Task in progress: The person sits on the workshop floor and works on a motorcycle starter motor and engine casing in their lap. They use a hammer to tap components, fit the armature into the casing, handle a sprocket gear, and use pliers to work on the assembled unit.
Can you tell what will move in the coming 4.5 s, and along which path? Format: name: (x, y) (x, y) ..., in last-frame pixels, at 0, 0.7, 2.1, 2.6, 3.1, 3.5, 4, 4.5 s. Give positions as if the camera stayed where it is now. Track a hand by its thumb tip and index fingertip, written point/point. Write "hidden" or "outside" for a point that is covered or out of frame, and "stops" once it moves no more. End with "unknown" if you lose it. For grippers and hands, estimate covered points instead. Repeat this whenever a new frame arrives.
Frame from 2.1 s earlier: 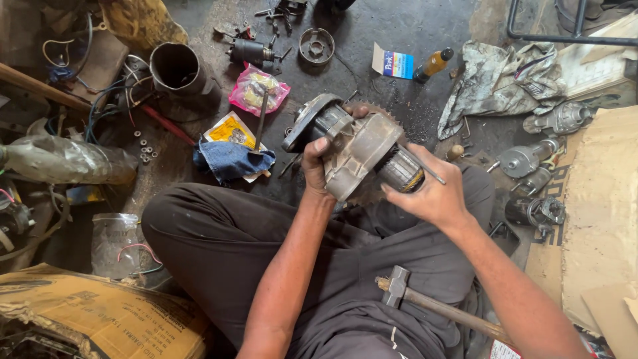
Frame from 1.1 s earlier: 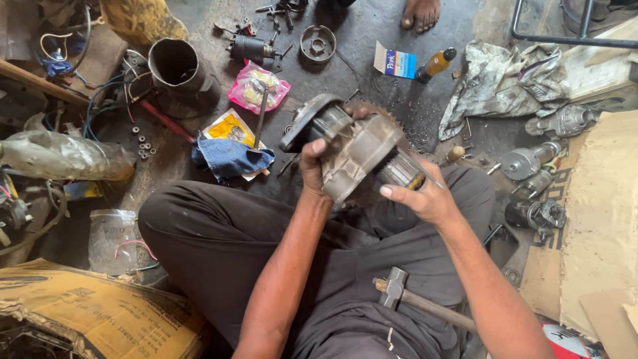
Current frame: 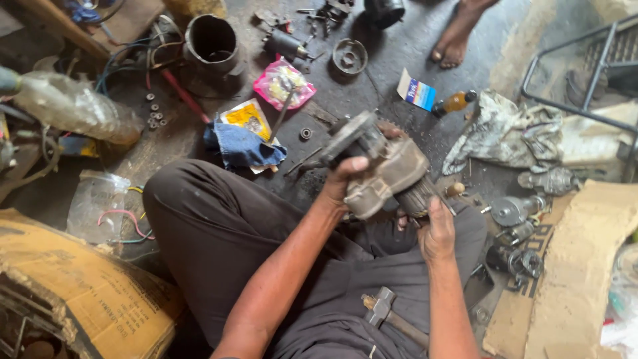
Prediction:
grey metal starter motor housing: (377, 168) (401, 170) (376, 180) (377, 177) (379, 178) (380, 183) stops
starter motor armature: (419, 199) (450, 202) (423, 225) (413, 208) (419, 209) (421, 215) stops
left hand: (362, 162)/(386, 129) (419, 181)/(415, 150) (361, 175)/(395, 139) (368, 176)/(393, 144) (371, 178)/(396, 147) (373, 183)/(401, 152) (379, 185)/(395, 139) (375, 183)/(400, 152)
right hand: (440, 200)/(413, 193) (472, 197)/(453, 179) (402, 230)/(439, 211) (395, 219)/(427, 193) (402, 222)/(422, 190) (402, 228)/(416, 203) (405, 227)/(440, 198) (407, 237)/(427, 200)

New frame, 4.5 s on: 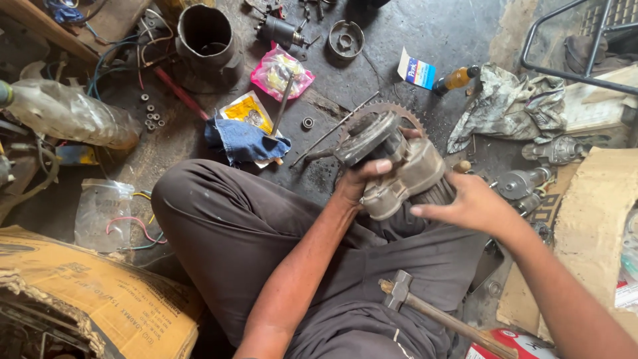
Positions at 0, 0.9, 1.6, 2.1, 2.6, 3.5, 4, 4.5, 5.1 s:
grey metal starter motor housing: (390, 166) (391, 161) (393, 166) (396, 169) (395, 166) (402, 174) stops
starter motor armature: (433, 195) (428, 194) (429, 204) (429, 204) (427, 199) (442, 211) (439, 213) (443, 215) (437, 213)
left hand: (386, 166)/(407, 132) (378, 159)/(397, 123) (377, 161)/(400, 127) (374, 165)/(399, 134) (394, 178)/(410, 140) (412, 186)/(425, 146) (412, 185)/(426, 146) (414, 190)/(429, 150) (392, 173)/(416, 141)
right hand: (419, 217)/(435, 179) (409, 211)/(449, 178) (419, 210)/(429, 180) (417, 221)/(429, 189) (411, 205)/(440, 179) (423, 220)/(438, 192) (420, 216)/(452, 191) (423, 228)/(425, 202) (420, 222)/(435, 196)

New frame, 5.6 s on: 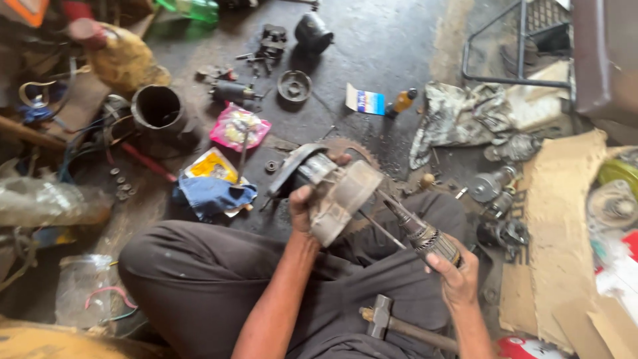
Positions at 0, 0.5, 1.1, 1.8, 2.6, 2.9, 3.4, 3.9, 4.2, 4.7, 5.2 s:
grey metal starter motor housing: (329, 191) (345, 196) (364, 187) (361, 189) (374, 177) (371, 177) (376, 179) (367, 182) stops
starter motor armature: (425, 236) (451, 176) (448, 136) (446, 131) stops
left hand: (307, 190)/(333, 157) (282, 188)/(340, 165) (310, 186)/(362, 180) (311, 219)/(348, 224) (336, 228)/(334, 194) (327, 210)/(326, 195) (335, 220)/(319, 167) (346, 217)/(342, 172) (352, 220)/(347, 173) (358, 223)/(349, 176) (359, 223)/(349, 175)
right hand: (432, 258)/(431, 238) (445, 178)/(447, 167) (437, 129)/(469, 128) (376, 225)/(382, 163) (412, 220)/(424, 200) (407, 216)/(417, 193) (381, 220)/(392, 191) (364, 247)/(362, 203) (362, 222)/(357, 198) (361, 228)/(357, 204) (365, 239)/(358, 208)

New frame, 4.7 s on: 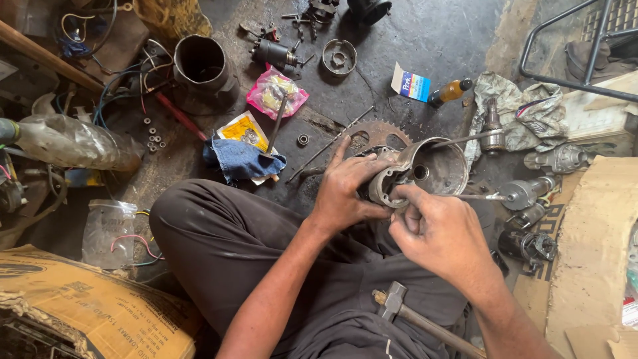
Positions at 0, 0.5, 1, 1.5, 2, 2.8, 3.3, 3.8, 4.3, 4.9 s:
left hand: (389, 212)/(390, 162) (391, 212)/(391, 162) (391, 217)/(393, 164) (394, 214)/(393, 161) (393, 209)/(392, 158) (297, 140)/(289, 100) (226, 80)/(159, 16) (218, 76)/(171, 27) (217, 73)/(173, 25) (224, 76)/(173, 23)
right hand: (398, 219)/(397, 194) (400, 231)/(397, 198) (403, 235)/(400, 200) (416, 241)/(417, 192) (403, 224)/(398, 193) (344, 265)/(336, 238) (224, 92)/(188, 29) (248, 101)/(208, 62) (233, 103)/(198, 39) (255, 140)/(245, 115)

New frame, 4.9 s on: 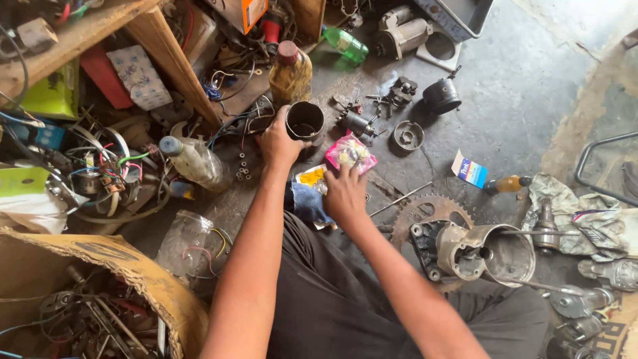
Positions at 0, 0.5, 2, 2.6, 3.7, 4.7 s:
blue denim rag: (310, 204) (322, 174) (343, 250) (396, 260) (399, 290) (267, 205)
left hand: (318, 136)/(294, 93) (319, 128)/(290, 98) (335, 199)/(353, 220) (400, 231)/(413, 256) (416, 259)/(437, 273) (437, 298)/(464, 222)
right hand: (324, 192)/(321, 169) (323, 182)/(335, 184) (359, 268)/(355, 253) (385, 276)/(390, 256) (389, 316)/(401, 283) (534, 317)/(531, 280)

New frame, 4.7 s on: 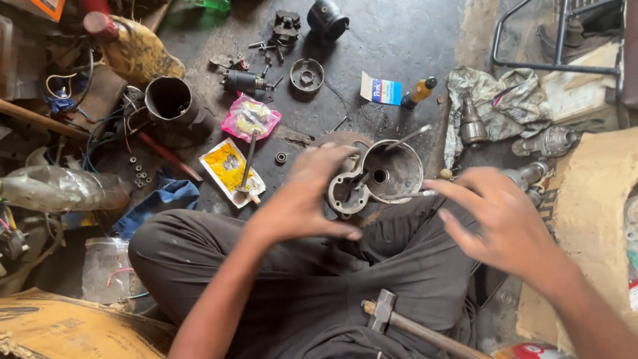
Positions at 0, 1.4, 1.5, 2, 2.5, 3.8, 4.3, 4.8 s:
left hand: (353, 234)/(350, 149) (369, 209)/(367, 159) (369, 211)/(367, 158) (368, 212)/(366, 160) (367, 211)/(366, 159) (370, 215)/(367, 158) (369, 208)/(365, 155) (367, 204)/(363, 157)
right hand: (447, 218)/(434, 183) (427, 222)/(402, 191) (419, 224)/(395, 198) (398, 223)/(390, 192) (399, 222)/(394, 189) (396, 216)/(414, 177) (445, 250)/(456, 234) (439, 256)/(450, 238)

